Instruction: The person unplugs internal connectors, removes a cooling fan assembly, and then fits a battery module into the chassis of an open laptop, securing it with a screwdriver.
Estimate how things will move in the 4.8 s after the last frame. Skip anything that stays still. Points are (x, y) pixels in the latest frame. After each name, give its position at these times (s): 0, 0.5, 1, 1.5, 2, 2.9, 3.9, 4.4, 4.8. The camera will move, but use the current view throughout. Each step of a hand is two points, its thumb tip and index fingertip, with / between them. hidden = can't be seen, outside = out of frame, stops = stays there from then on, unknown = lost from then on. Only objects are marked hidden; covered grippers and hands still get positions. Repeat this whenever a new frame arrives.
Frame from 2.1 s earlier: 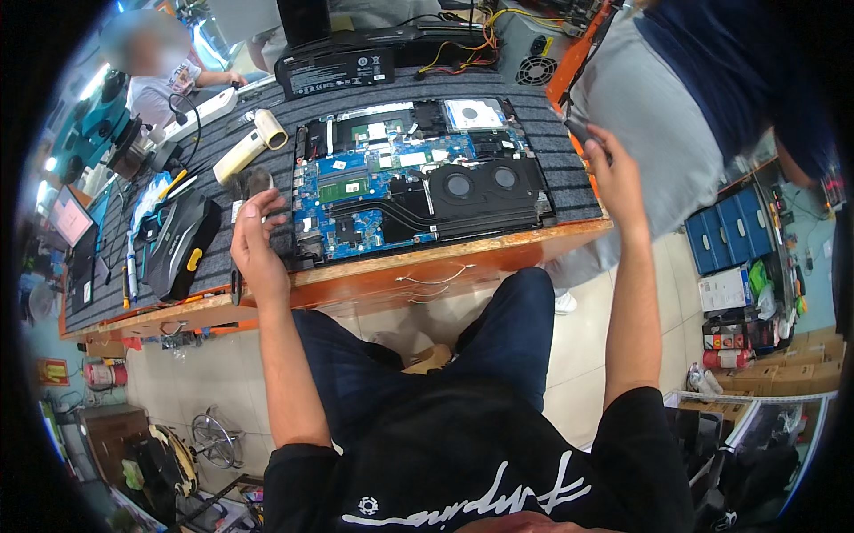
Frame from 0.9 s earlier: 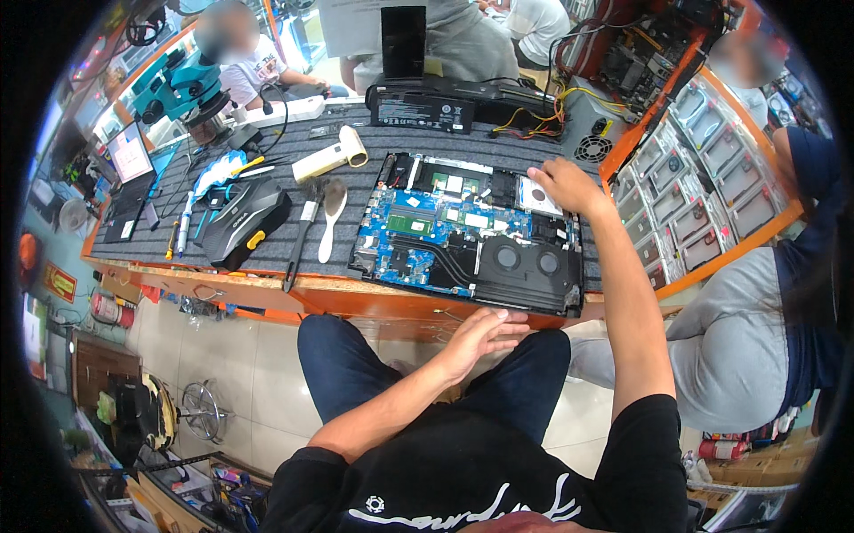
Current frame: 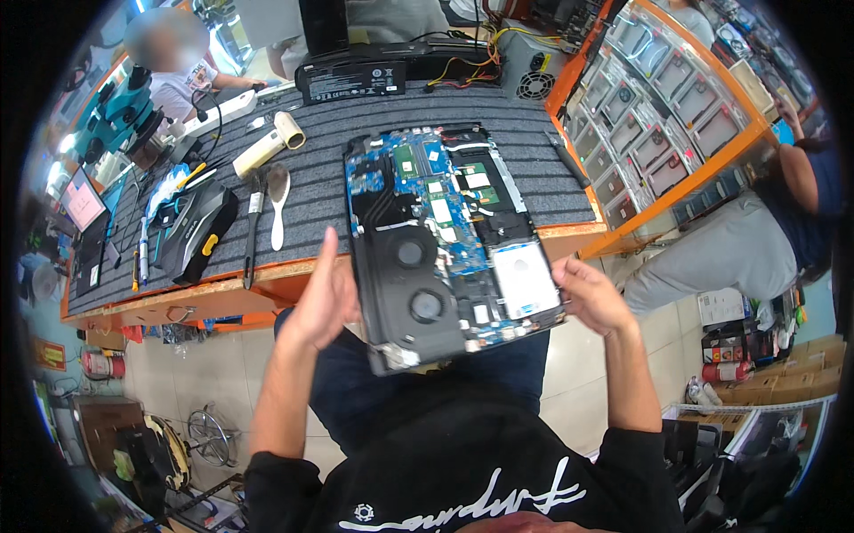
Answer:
open laptop with exposed motherboard: (447, 240) (410, 230) (436, 245) (437, 219) (417, 197) stops
left hand: (326, 226)/(390, 249) (363, 164)/(321, 229) (331, 257)/(366, 291) (448, 339)/(457, 309) (474, 286)/(497, 257) (402, 203)/(434, 183) (418, 216)/(443, 194) stops
right hand: (556, 267)/(549, 273) (489, 296)/(484, 297) (550, 268)/(535, 269) (513, 146)/(531, 178) (450, 116)/(475, 127) (470, 187)/(463, 174) (483, 193)/(470, 181) stops

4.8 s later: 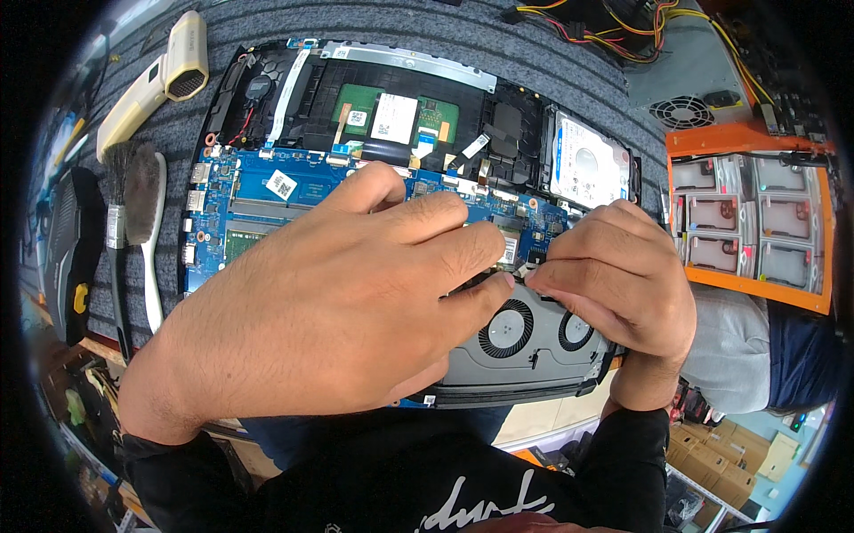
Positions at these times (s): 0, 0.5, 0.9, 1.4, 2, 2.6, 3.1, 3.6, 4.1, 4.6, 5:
left hand: (427, 328)/(488, 293) (428, 328)/(488, 293) (431, 329)/(488, 296) (426, 323)/(484, 290) (421, 325)/(485, 288) (413, 325)/(484, 289) (419, 323)/(479, 289) (412, 311)/(475, 274) (412, 314)/(474, 274) (401, 327)/(478, 288) (391, 329)/(475, 282)
right hand: (556, 302)/(544, 278) (555, 301)/(543, 280) (556, 300)/(544, 278) (548, 297)/(544, 274) (544, 291)/(547, 267) (557, 283)/(545, 258) (542, 285)/(542, 260) (560, 294)/(542, 259) (558, 294)/(541, 258) (550, 315)/(539, 269) (546, 306)/(535, 272)

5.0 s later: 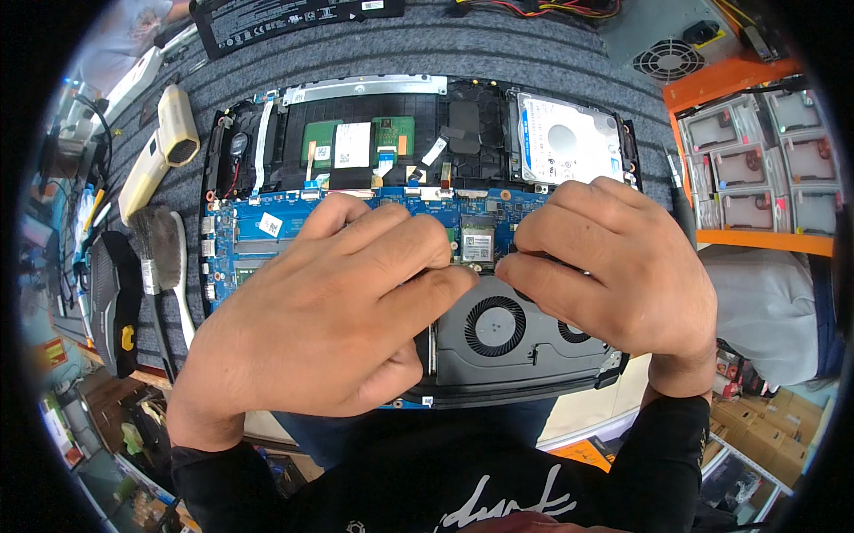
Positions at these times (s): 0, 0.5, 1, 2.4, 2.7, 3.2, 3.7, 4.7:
black internal cable with connector: (506, 264) (505, 264) (503, 263) (538, 270) (537, 269) (536, 269) (556, 266) (548, 257)
left hand: (384, 337)/(458, 285) (383, 334)/(451, 280) (381, 329)/(457, 279) (412, 334)/(497, 284) (426, 336)/(509, 290) (468, 315)/(514, 274) (507, 287)/(510, 273) (479, 244)/(516, 224)
right hand: (542, 298)/(520, 265) (536, 293)/(509, 264) (551, 294)/(527, 265) (576, 268)/(577, 249) (566, 272)/(575, 253) (568, 268)/(573, 255) (578, 256)/(592, 242) (571, 247)/(574, 230)

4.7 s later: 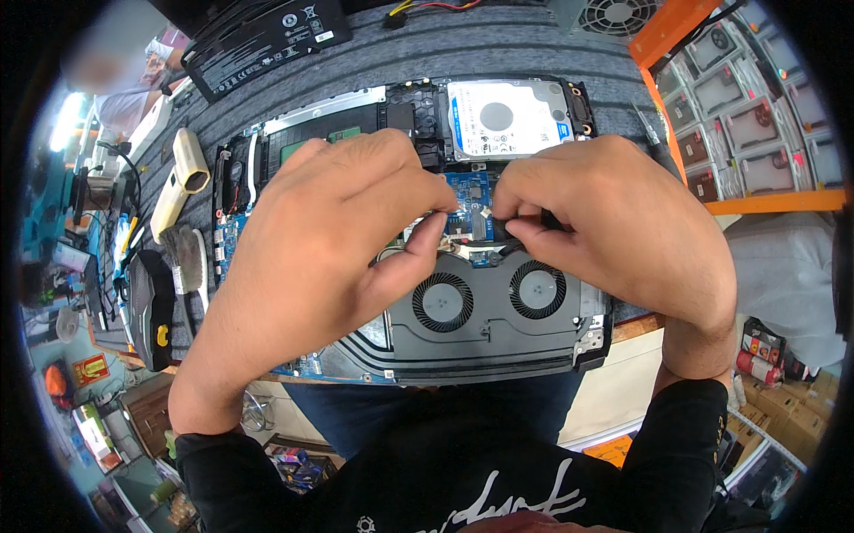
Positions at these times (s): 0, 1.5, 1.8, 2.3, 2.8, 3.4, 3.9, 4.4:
black internal cable with connector: (502, 235) (488, 245) (489, 244) (494, 243) (503, 242) stops
left hand: (418, 227)/(440, 204) (427, 257)/(444, 240) (433, 258)/(449, 239) (448, 261)/(452, 245) (465, 259)/(460, 243) (460, 256)/(459, 235) (453, 257)/(455, 236) (452, 257)/(453, 236)
right hand: (528, 222)/(524, 203) (517, 239)/(508, 226) (525, 236)/(519, 222) (526, 237)/(519, 225) (528, 236)/(526, 219) (529, 235)/(524, 218) (518, 230)/(518, 215) (511, 228)/(510, 213)

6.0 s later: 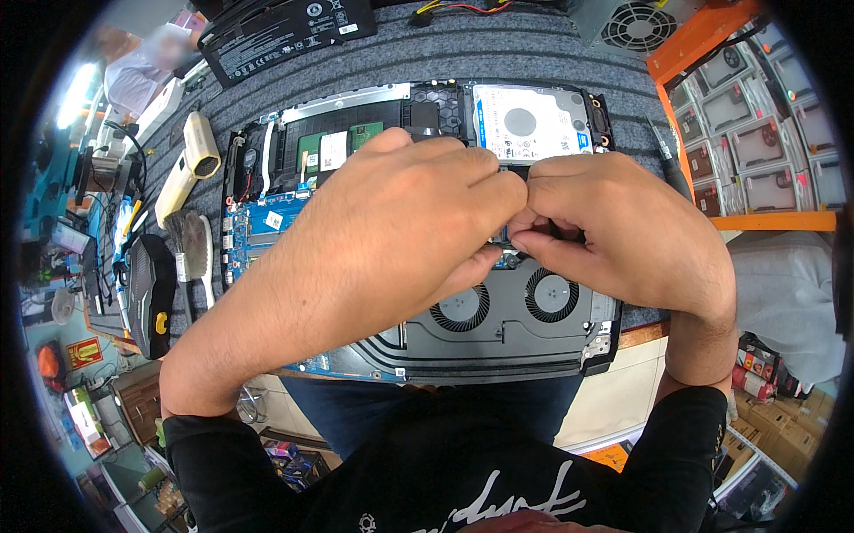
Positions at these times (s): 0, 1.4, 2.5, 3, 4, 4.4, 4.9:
black internal cable with connector: (508, 244) (504, 242) (506, 244) (511, 247) (515, 245) (522, 242) (532, 239)
left hand: (480, 256)/(479, 223) (476, 258)/(474, 226) (471, 248)/(470, 229) (403, 211)/(406, 188) (471, 269)/(471, 248) (480, 266)/(479, 254) (489, 257)/(488, 240)
right hand: (531, 241)/(528, 226) (528, 239)/(523, 221) (533, 237)/(530, 225) (544, 236)/(543, 223) (547, 243)/(544, 225) (558, 236)/(559, 209) (549, 223)/(553, 204)

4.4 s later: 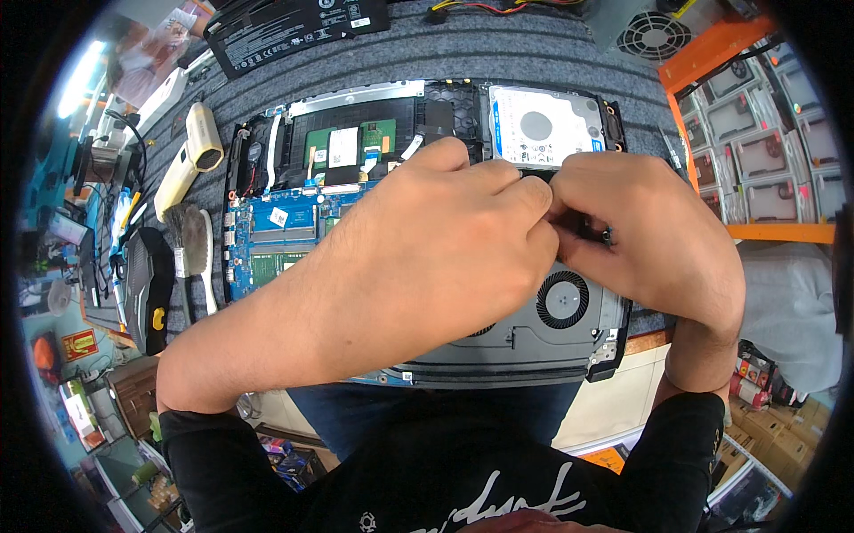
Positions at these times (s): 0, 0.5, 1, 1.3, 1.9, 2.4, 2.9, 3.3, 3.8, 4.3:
black internal cable with connector: (534, 248) (543, 244) (526, 244) (528, 248) (531, 229) (531, 241) (535, 240) (536, 239) (532, 247) (517, 251)
left hand: (490, 271)/(491, 258) (500, 261)/(500, 245) (437, 217)/(455, 198) (439, 241)/(463, 219) (432, 250)/(450, 224) (417, 232)/(426, 211) (407, 233)/(423, 210) (413, 237)/(432, 213) (414, 243)/(443, 217) (406, 280)/(476, 248)
right hand: (568, 242)/(570, 215) (560, 229)/(565, 210) (554, 241)/(552, 225) (554, 238)/(558, 226) (555, 232)/(553, 216) (559, 239)/(554, 221) (561, 237)/(556, 219) (562, 236)/(552, 222) (569, 238)/(546, 224) (549, 258)/(550, 240)

